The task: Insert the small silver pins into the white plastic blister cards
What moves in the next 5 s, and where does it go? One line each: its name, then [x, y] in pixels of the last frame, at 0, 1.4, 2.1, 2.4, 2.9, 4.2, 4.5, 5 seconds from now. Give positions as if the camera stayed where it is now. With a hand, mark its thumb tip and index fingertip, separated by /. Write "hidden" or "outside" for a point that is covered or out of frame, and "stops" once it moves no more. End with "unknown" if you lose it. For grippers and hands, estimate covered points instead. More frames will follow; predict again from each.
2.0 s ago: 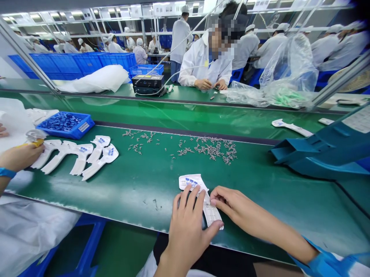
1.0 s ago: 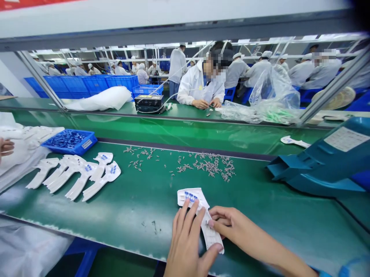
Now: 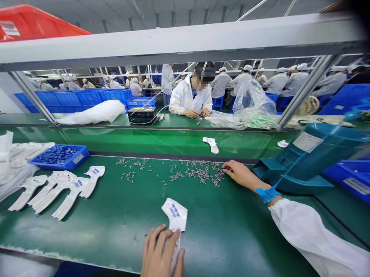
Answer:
white plastic blister card: [176, 220] [186, 231] [183, 230] [178, 222] [180, 222] [175, 222] [175, 221] [178, 190]
left hand: [176, 247]/[179, 233] [195, 263]/[195, 237] [196, 259]/[194, 238] [190, 244]/[187, 227] [190, 244]/[188, 227] [194, 247]/[189, 227] [195, 247]/[188, 226] [179, 242]/[174, 217]
right hand: [224, 169]/[222, 170] [192, 242]/[189, 241] [195, 240]/[194, 238] [220, 190]/[216, 187] [218, 189]/[216, 190] [195, 230]/[197, 239] [196, 230]/[198, 235] [191, 194]/[193, 193]

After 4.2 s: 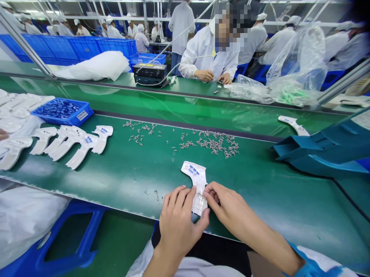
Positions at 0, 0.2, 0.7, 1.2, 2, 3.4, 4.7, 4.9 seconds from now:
white plastic blister card: [198, 185] [199, 184] [204, 154] [326, 117] stops
white plastic blister card: [102, 137] [102, 137] [102, 137] [102, 137] hidden [205, 185] [199, 183] [200, 183]
left hand: [202, 206]/[199, 190] [203, 206]/[198, 189] [188, 200]/[185, 180] [136, 160]/[131, 150] unknown
right hand: [205, 192]/[205, 200] [205, 192]/[206, 196] [206, 161]/[205, 160] [239, 132]/[230, 130] [241, 151]/[236, 152] [201, 189]/[195, 183] [201, 189]/[194, 185] [203, 186]/[197, 184]

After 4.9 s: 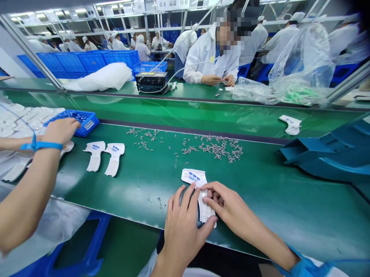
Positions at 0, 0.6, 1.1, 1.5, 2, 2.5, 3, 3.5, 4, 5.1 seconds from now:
white plastic blister card: [201, 192] [200, 191] [201, 192] [197, 193] [198, 194] [199, 193] [199, 192] [197, 191] [198, 190] [194, 189]
left hand: [209, 216]/[201, 190] [210, 215]/[200, 190] [209, 215]/[200, 190] [203, 207]/[201, 197] [200, 205]/[205, 207] [208, 212]/[202, 192] [212, 215]/[201, 190] [213, 215]/[202, 190] [213, 216]/[202, 190] [212, 213]/[199, 188]
right hand: [206, 194]/[201, 191] [188, 160]/[185, 162] [190, 161]/[187, 162] [207, 199]/[208, 203] [203, 203]/[205, 208] [208, 198]/[212, 205] [208, 196]/[213, 202] [208, 196]/[212, 200] [209, 195]/[216, 201] [205, 195]/[206, 189]

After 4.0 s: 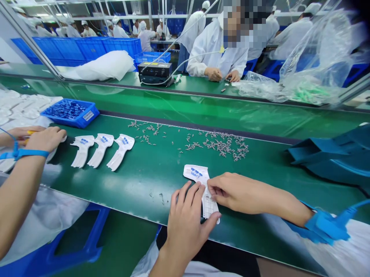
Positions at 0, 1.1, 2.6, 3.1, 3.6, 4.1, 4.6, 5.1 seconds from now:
white plastic blister card: [204, 188] [200, 187] [312, 107] stops
white plastic blister card: [121, 150] [121, 150] hidden [210, 188] [204, 188] [204, 187] stops
right hand: [213, 193]/[221, 199] [210, 193]/[210, 186] [252, 138]/[246, 142] [210, 202]/[212, 210] [203, 191]/[205, 201] [205, 193]/[206, 195] [226, 165]/[220, 164] [232, 154]/[225, 153]

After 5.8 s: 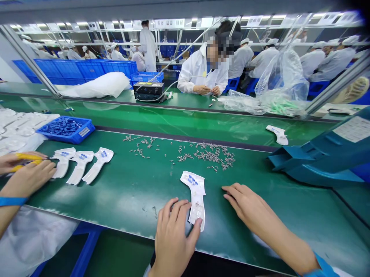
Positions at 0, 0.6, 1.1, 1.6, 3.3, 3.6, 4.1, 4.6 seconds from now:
white plastic blister card: [197, 195] [201, 201] [198, 200] [194, 198] [269, 140] stops
white plastic blister card: [99, 163] [99, 163] [99, 163] [99, 163] [99, 163] [99, 163] [96, 165] [202, 204]
left hand: [194, 219]/[193, 207] [207, 229]/[202, 205] stops
right hand: [227, 194]/[221, 191] [206, 209]/[205, 213] [206, 208]/[209, 216] [205, 204]/[209, 211] [234, 148]/[226, 146] [238, 157]/[233, 157] [234, 165]/[230, 165] [239, 172]/[237, 173]

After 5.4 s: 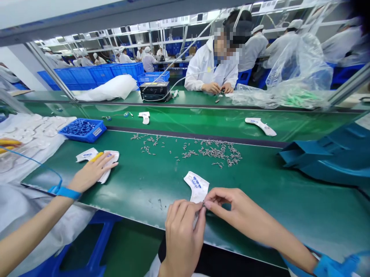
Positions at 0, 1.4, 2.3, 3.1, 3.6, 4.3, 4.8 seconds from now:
white plastic blister card: [198, 192] [192, 199] [192, 199] [188, 198] [183, 195] [210, 139] [234, 120]
white plastic blister card: [109, 164] [109, 164] [109, 164] [109, 164] [109, 164] [109, 164] [145, 179]
left hand: [200, 209]/[206, 209] [204, 225]/[197, 205] [200, 217]/[196, 200] [199, 216]/[198, 210] [195, 215]/[194, 207] [144, 176]/[141, 165] [151, 194]/[150, 183]
right hand: [204, 202]/[204, 210] [200, 204]/[205, 206] [210, 198]/[207, 203] [205, 205]/[205, 208] [195, 207]/[198, 193] [213, 147]/[219, 139] [221, 160]/[219, 160]

